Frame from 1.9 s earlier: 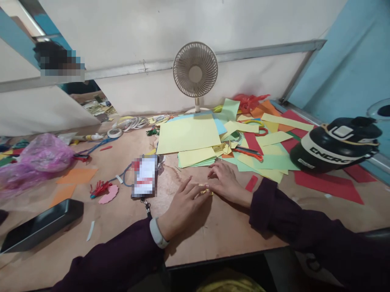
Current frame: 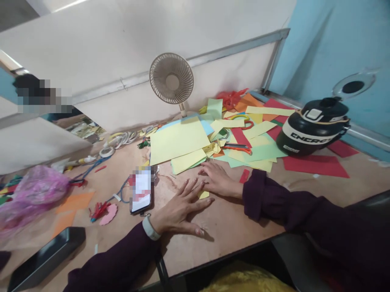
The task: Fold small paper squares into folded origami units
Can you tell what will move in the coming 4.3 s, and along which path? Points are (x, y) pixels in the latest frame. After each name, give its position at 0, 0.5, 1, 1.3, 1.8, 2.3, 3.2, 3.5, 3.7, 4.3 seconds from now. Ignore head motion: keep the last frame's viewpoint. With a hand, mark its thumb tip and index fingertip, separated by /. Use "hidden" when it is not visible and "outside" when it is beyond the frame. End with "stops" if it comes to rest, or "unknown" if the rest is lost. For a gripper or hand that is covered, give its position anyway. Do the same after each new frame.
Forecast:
small folded yellow origami unit: (204, 194) (200, 182) (195, 172) (191, 177) (193, 178) (196, 180) (199, 183) stops
left hand: (204, 234)/(214, 197) (185, 183)/(189, 170) unknown
right hand: (201, 186)/(199, 175) (201, 178)/(202, 178) (200, 171)/(203, 173) (198, 177)/(200, 179) (198, 175)/(205, 182) (196, 182)/(201, 178) (202, 177)/(203, 177) (199, 184)/(202, 178) (199, 180)/(205, 178) (200, 182)/(209, 191)

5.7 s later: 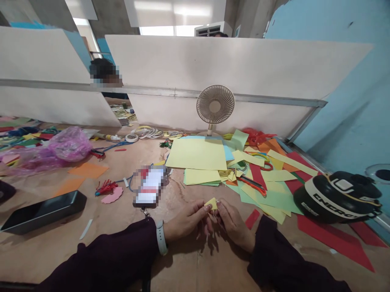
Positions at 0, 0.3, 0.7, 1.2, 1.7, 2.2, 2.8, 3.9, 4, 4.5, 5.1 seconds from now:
small folded yellow origami unit: (211, 204) (211, 209) (219, 192) (227, 176) hidden hidden hidden hidden hidden hidden hidden
left hand: (212, 205)/(211, 217) (214, 209)/(210, 221) (208, 201)/(203, 216) (209, 202)/(205, 215) (210, 205)/(206, 217) stops
right hand: (217, 203)/(217, 216) (215, 204)/(219, 218) (223, 189)/(226, 201) (227, 176)/(226, 171) (216, 180)/(212, 174) (217, 177)/(214, 177) (214, 176)/(215, 179) (203, 180)/(202, 179) (203, 180)/(202, 179) (203, 181)/(202, 180) (208, 179)/(205, 180)

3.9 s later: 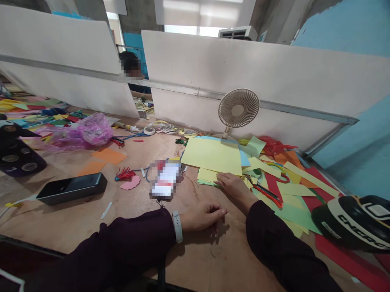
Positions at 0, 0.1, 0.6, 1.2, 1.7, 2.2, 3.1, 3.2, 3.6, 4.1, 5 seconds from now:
yellow paper rectangle: (213, 176) (213, 176) (214, 175) (215, 177) (225, 213) (225, 216) (221, 209) stops
left hand: (231, 210)/(223, 222) (231, 210)/(223, 222) (232, 210)/(223, 222) (229, 210)/(224, 220) (214, 217)/(217, 217) (224, 269)/(230, 226) (224, 252)/(234, 224) (224, 254)/(233, 224) (224, 254)/(232, 224) (225, 254)/(233, 225) (225, 253)/(233, 227)
right hand: (216, 182)/(216, 180) (216, 182)/(216, 180) (217, 182)/(216, 182) (224, 181)/(221, 182) (241, 224)/(233, 224) (243, 222)/(234, 220) (232, 208)/(238, 213) (232, 208)/(239, 213) (232, 208)/(239, 212) (232, 208)/(238, 212) (233, 208)/(235, 201)

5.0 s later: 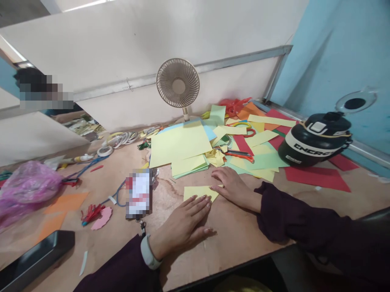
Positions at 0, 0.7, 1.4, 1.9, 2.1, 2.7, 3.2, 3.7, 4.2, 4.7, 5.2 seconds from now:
yellow paper rectangle: (200, 194) (201, 193) (199, 194) (199, 212) (199, 216) (203, 200) (208, 201) (208, 200) (208, 200) (203, 193) (206, 196)
left hand: (213, 234)/(215, 205) (213, 233)/(214, 206) (212, 226)/(209, 202) (199, 212)/(201, 206) (197, 210)/(200, 201) (199, 213)/(196, 210) (196, 209)/(196, 208) (198, 211)/(199, 207) (201, 214)/(205, 199) (213, 231)/(200, 195) (212, 230)/(201, 197)
right hand: (212, 186)/(212, 179) (213, 194)/(207, 175) (221, 181)/(214, 173) (213, 195)/(204, 190) (211, 227)/(200, 211) (215, 199)/(208, 188) (213, 194)/(217, 189) (214, 197)/(219, 191) (214, 196)/(217, 191) (209, 213)/(205, 186) (212, 189)/(209, 174)

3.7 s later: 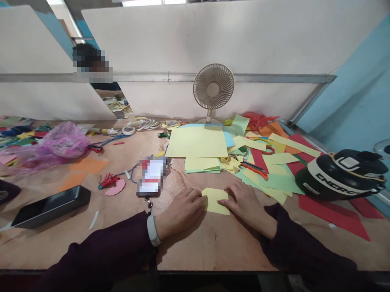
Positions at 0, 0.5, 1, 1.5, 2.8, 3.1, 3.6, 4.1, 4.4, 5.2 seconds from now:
yellow paper rectangle: (215, 200) (215, 201) (212, 193) (214, 196) (208, 197) (208, 197) (208, 197) (209, 197) stops
left hand: (204, 207)/(205, 205) (206, 211)/(212, 199) (215, 230)/(208, 194) (215, 229)/(209, 196) (215, 226)/(206, 204) (212, 221)/(209, 199) (212, 222)/(210, 201) stops
right hand: (220, 200)/(227, 196) (222, 199)/(226, 195) (213, 213)/(214, 187) (222, 192)/(221, 177) (216, 212)/(209, 207) (216, 211)/(209, 206) (218, 211)/(211, 207) (220, 210)/(215, 209) (223, 208)/(222, 213) (222, 201)/(223, 198)

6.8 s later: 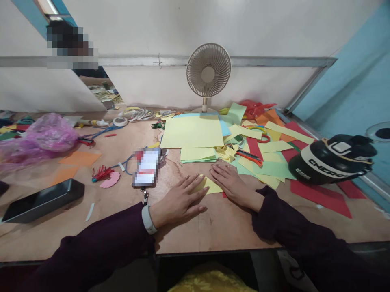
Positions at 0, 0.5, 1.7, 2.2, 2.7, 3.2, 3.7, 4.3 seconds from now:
yellow paper rectangle: (208, 186) (207, 185) (207, 185) (206, 186) (206, 185) (206, 186) (209, 186) (200, 188)
left hand: (205, 209)/(209, 190) (205, 209)/(210, 189) (204, 207)/(209, 190) (205, 208)/(209, 191) (204, 208)/(209, 191) (204, 208)/(208, 192) (205, 208)/(209, 190) (194, 181)/(190, 163)
right hand: (217, 181)/(208, 172) (215, 186)/(210, 172) (217, 182)/(210, 172) (212, 179)/(212, 162) (200, 173)/(209, 155) (207, 174)/(215, 155) (228, 178)/(227, 168) (207, 179)/(206, 182)

